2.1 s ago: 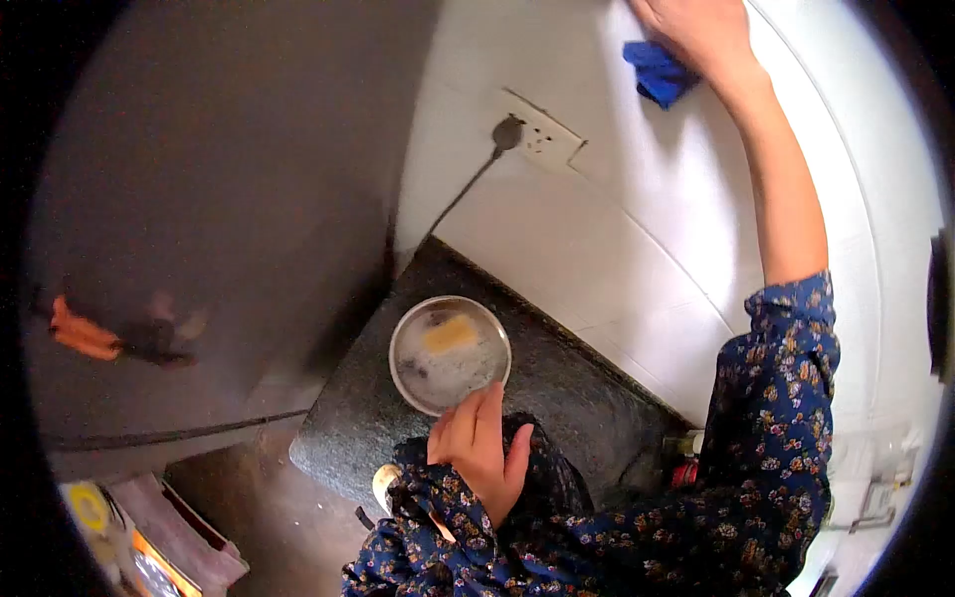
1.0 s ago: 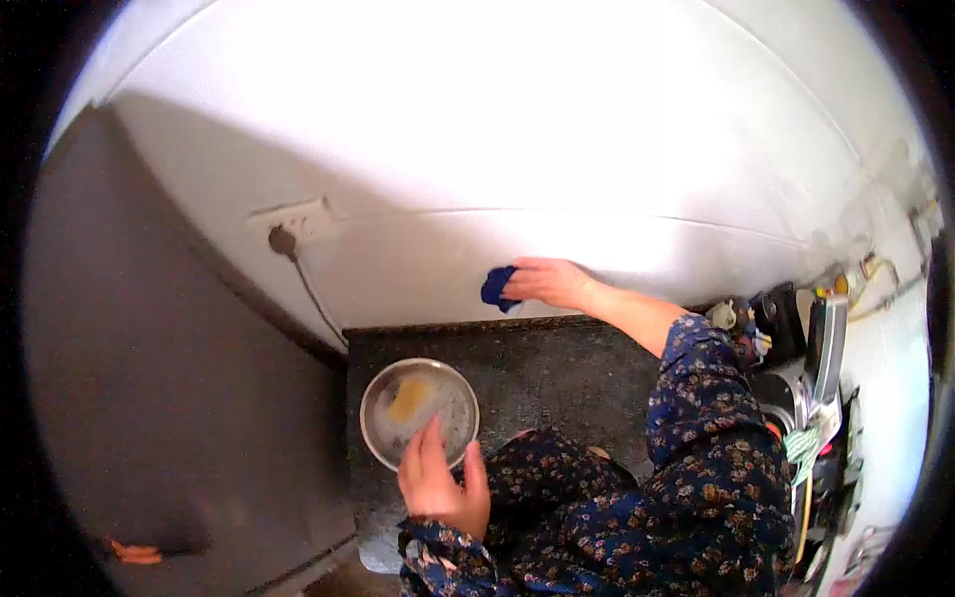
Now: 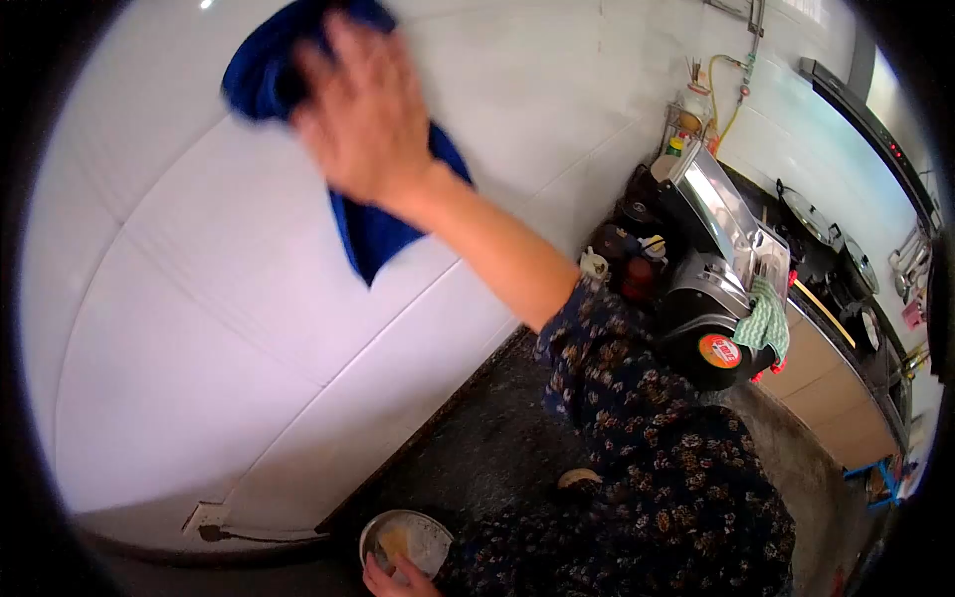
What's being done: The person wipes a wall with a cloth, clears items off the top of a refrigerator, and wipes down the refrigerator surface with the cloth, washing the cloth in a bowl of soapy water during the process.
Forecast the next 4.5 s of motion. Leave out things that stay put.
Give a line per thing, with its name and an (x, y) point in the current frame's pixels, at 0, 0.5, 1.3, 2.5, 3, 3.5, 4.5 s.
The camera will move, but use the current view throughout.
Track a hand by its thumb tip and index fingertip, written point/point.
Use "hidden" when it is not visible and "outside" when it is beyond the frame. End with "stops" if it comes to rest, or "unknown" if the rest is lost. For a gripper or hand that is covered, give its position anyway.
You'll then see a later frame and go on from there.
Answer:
blue cleaning cloth: (340, 127) (537, 213) (454, 50) (555, 249) (567, 262) (413, 349) (452, 392)
left hand: (400, 550)/(376, 550) (404, 535)/(377, 533) (416, 501)/(388, 502) (420, 533)/(389, 534) (414, 524)/(388, 520) (399, 536)/(373, 527) (397, 548)/(371, 542)
right hand: (312, 121)/(333, 82) (536, 193)/(532, 193) (436, 60)/(457, 21) (553, 235)/(561, 232) (574, 232)/(573, 233) (397, 374)/(389, 350) (436, 390)/(452, 390)

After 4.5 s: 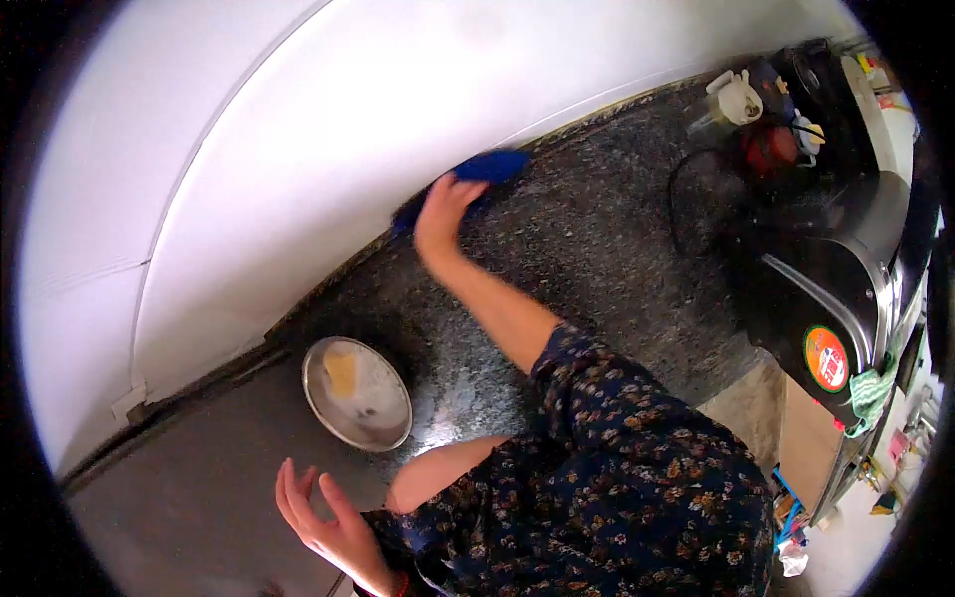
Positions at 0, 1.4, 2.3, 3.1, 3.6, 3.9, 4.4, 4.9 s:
blue cleaning cloth: (469, 179) outside (77, 399) (242, 245) (197, 313) (312, 197) (201, 158) (112, 263)
left hand: (320, 479)/(288, 463) (320, 551)/(274, 540) outside outside outside unknown
right hand: (443, 173)/(471, 174) (220, 78)/outside (102, 417)/(90, 417) (230, 268)/(233, 280) (219, 320)/(213, 320) (350, 214)/(320, 225) (246, 157)/(207, 189) (137, 273)/(128, 267)

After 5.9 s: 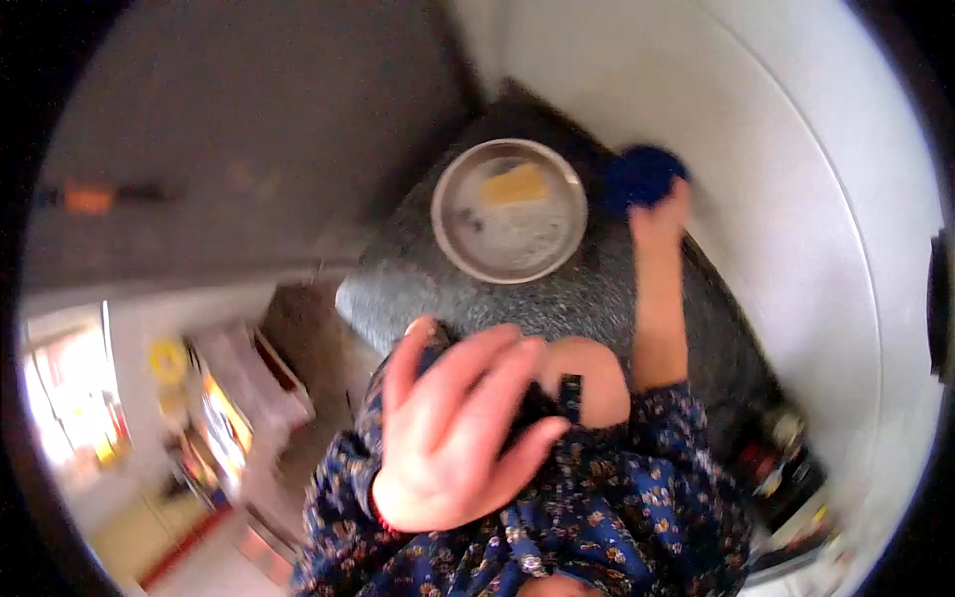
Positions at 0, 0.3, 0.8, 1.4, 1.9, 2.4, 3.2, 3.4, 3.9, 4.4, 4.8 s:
blue cleaning cloth: (645, 179) (637, 158) (542, 108) (630, 355) hidden hidden hidden hidden hidden hidden hidden
left hand: (548, 425)/(524, 348) (554, 300)/(535, 232) (497, 221)/(480, 183) (303, 449)/(265, 350) unknown
right hand: (673, 174)/(657, 154) (683, 139)/(651, 119) (600, 64)/(549, 55) (678, 287)/(653, 285) unknown

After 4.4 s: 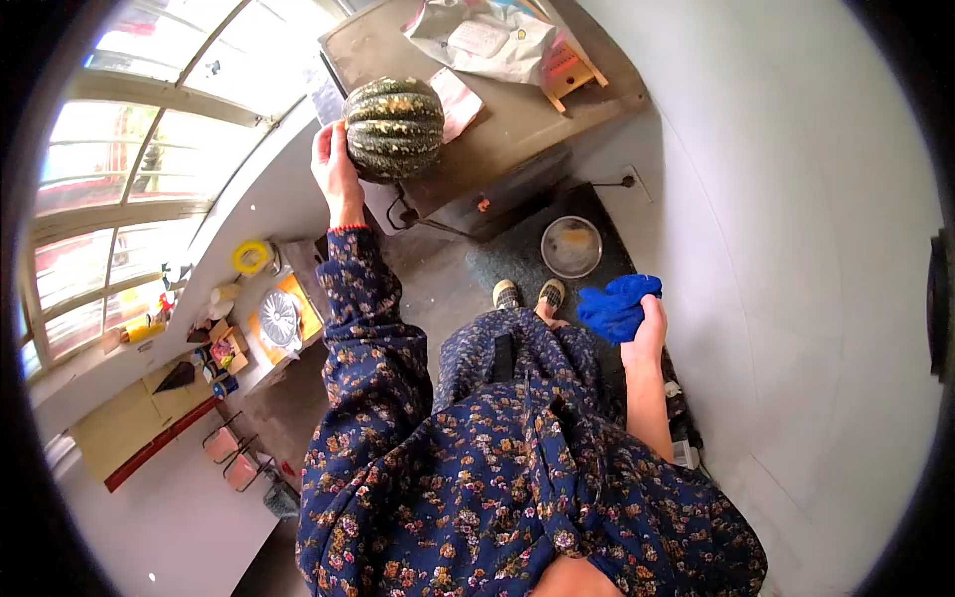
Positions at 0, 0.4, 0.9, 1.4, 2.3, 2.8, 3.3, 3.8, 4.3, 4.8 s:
blue cleaning cloth: (616, 307) (613, 294) (609, 286) (608, 273) (599, 251) (607, 248) (633, 241) (581, 165) (486, 145) (479, 201)
green ribbed pumpkin: (392, 130) (359, 136) (350, 156) (351, 165) (359, 264) (362, 253) (369, 267) (363, 333) (372, 379) (377, 365)
left hand: (336, 127)/(343, 121) (317, 139)/(321, 131) (318, 166)/(332, 149) (325, 171)/(343, 152) (335, 272)/(362, 227) (330, 282)/(354, 235) (350, 299)/(373, 258) (327, 340)/(338, 299) (332, 359)/(342, 319) (336, 357)/(349, 318)
right hand: (643, 292)/(637, 288) (649, 277)/(644, 273) (640, 260)/(633, 254) (630, 241)/(626, 241) (604, 245)/(593, 238) (611, 245)/(602, 241) (654, 234)/(647, 229) (580, 150)/(574, 147) (467, 148)/(461, 138) (478, 156)/(480, 143)

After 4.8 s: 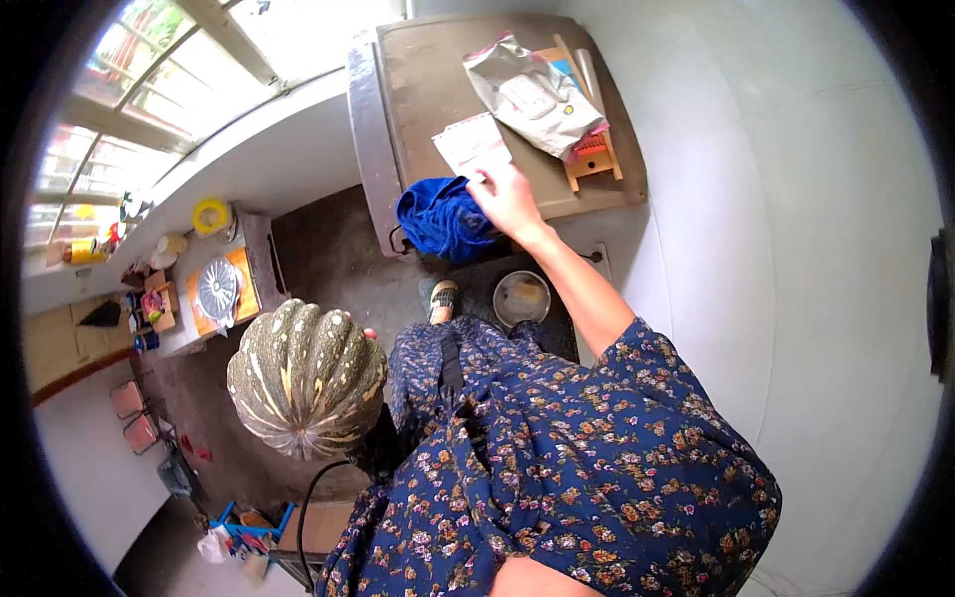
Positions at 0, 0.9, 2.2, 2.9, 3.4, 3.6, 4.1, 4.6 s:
green ribbed pumpkin: (307, 378) (303, 378) (328, 327) (415, 283) (511, 354) (521, 349) (538, 347) (559, 324)
white wipes pack with wooden grater and roll: (543, 103) (591, 99) (640, 139) (571, 393) (545, 389) (547, 381) (537, 363) (537, 363)
left hand: (268, 364)/(290, 326) (265, 345)/(293, 308) (274, 310)/(313, 281) (421, 248)/(453, 257) (513, 302)/(519, 322) (531, 312)/(529, 328) (545, 338)/(549, 318) (562, 340)/(564, 304)
right hand: (469, 187)/(475, 173) (618, 133)/(643, 131) (661, 196)/(653, 188) (572, 426)/(572, 422) (539, 412)/(539, 412) (536, 400)/(538, 402) (561, 360)/(554, 356) (582, 327)/(571, 323)

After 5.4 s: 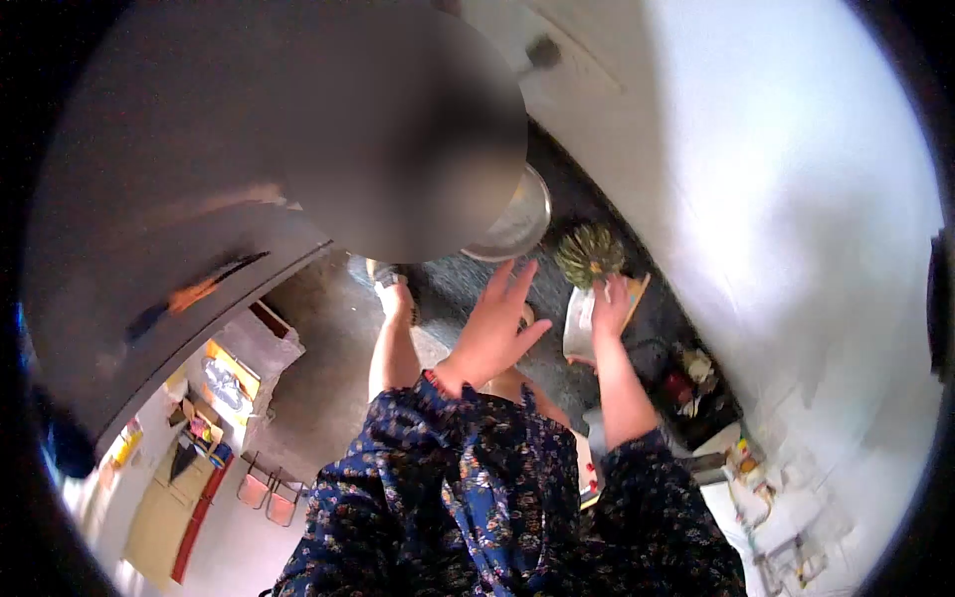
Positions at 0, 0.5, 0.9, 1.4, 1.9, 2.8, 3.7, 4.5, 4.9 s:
blue cleaning cloth: (63, 445) (63, 445) (74, 450) (125, 556) hidden outside (215, 568) (152, 562) (166, 510)
pale pink paper receipt: (113, 152) (113, 152) (113, 152) (106, 158) hidden (157, 538) (178, 468) (170, 537) (171, 572)
right hand: (595, 282)/(611, 273) (511, 309)/(520, 278) (319, 315)/(315, 277) unknown

